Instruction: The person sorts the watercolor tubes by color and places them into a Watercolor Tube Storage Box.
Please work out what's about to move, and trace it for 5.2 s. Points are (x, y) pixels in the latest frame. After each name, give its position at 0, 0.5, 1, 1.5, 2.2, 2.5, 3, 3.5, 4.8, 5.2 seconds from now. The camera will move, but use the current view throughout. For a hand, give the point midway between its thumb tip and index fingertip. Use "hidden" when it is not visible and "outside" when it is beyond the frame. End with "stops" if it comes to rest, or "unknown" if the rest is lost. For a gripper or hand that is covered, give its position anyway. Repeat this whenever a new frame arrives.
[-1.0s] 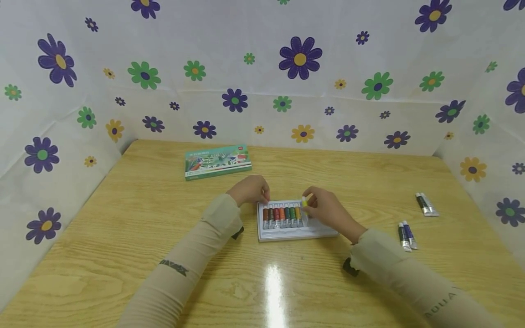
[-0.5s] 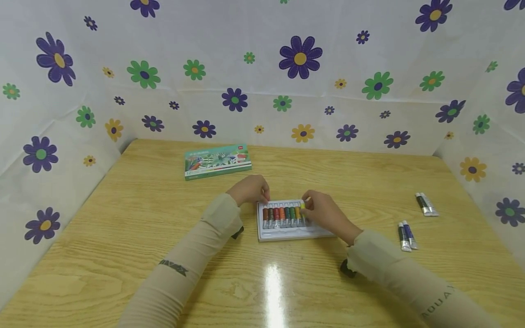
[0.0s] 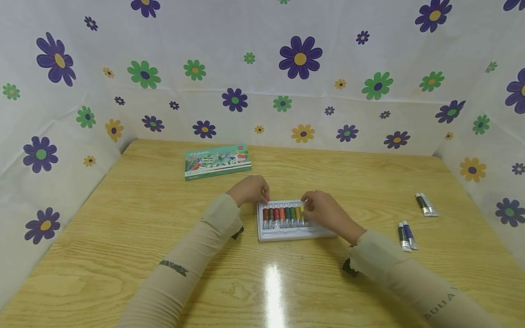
right hand: (292, 205) (294, 209) (294, 210) (293, 210) (301, 202) (321, 198) (359, 209) (377, 218) (390, 225) (390, 226)

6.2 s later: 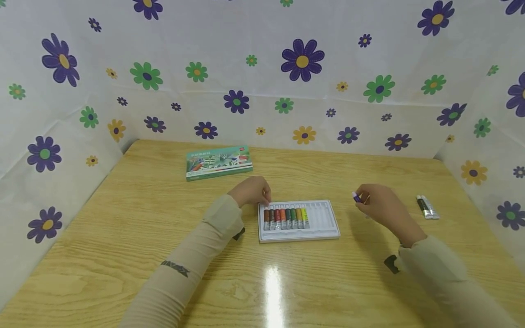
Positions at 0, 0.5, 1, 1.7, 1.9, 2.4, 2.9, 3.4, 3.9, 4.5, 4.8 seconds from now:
blue paint tube: (361, 202) (328, 205) (314, 209) (311, 213) stops
right hand: (342, 200) (313, 202) (300, 205) (297, 205) (297, 206) (300, 205) (299, 208) (297, 210) (298, 210) (325, 198) (351, 202)

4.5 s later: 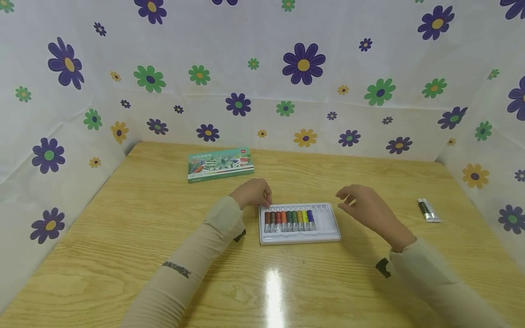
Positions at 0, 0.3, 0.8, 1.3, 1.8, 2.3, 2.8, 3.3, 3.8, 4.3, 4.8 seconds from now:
dark navy paint tube: (404, 241) (404, 241) (404, 241) (404, 241) (403, 240) (398, 236) (367, 215) (346, 208) (330, 205) (318, 211) (317, 213)
right hand: (326, 200) (352, 205) (377, 221) (380, 229) (380, 229) (373, 226) (346, 207) (327, 201) (313, 199) (303, 205) (302, 207)

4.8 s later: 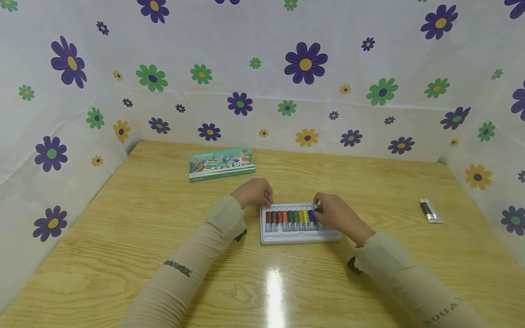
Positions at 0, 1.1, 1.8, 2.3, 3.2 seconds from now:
right hand: (303, 207) (305, 208) (306, 210) (306, 215) (325, 195)

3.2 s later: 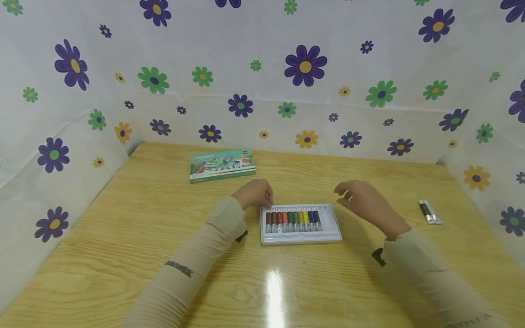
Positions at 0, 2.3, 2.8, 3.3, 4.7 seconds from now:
white paint tube: (431, 212) hidden hidden hidden (329, 209)

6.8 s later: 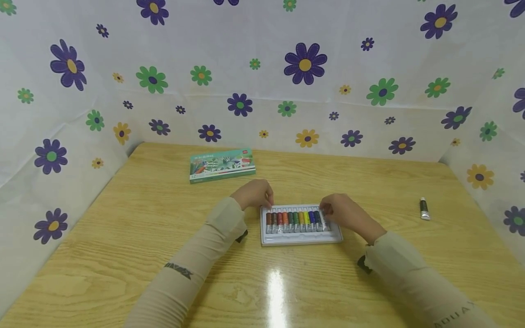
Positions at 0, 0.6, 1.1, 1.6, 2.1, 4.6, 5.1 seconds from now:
right hand: (311, 211) (311, 214) (312, 214) (320, 207) (364, 188) unknown

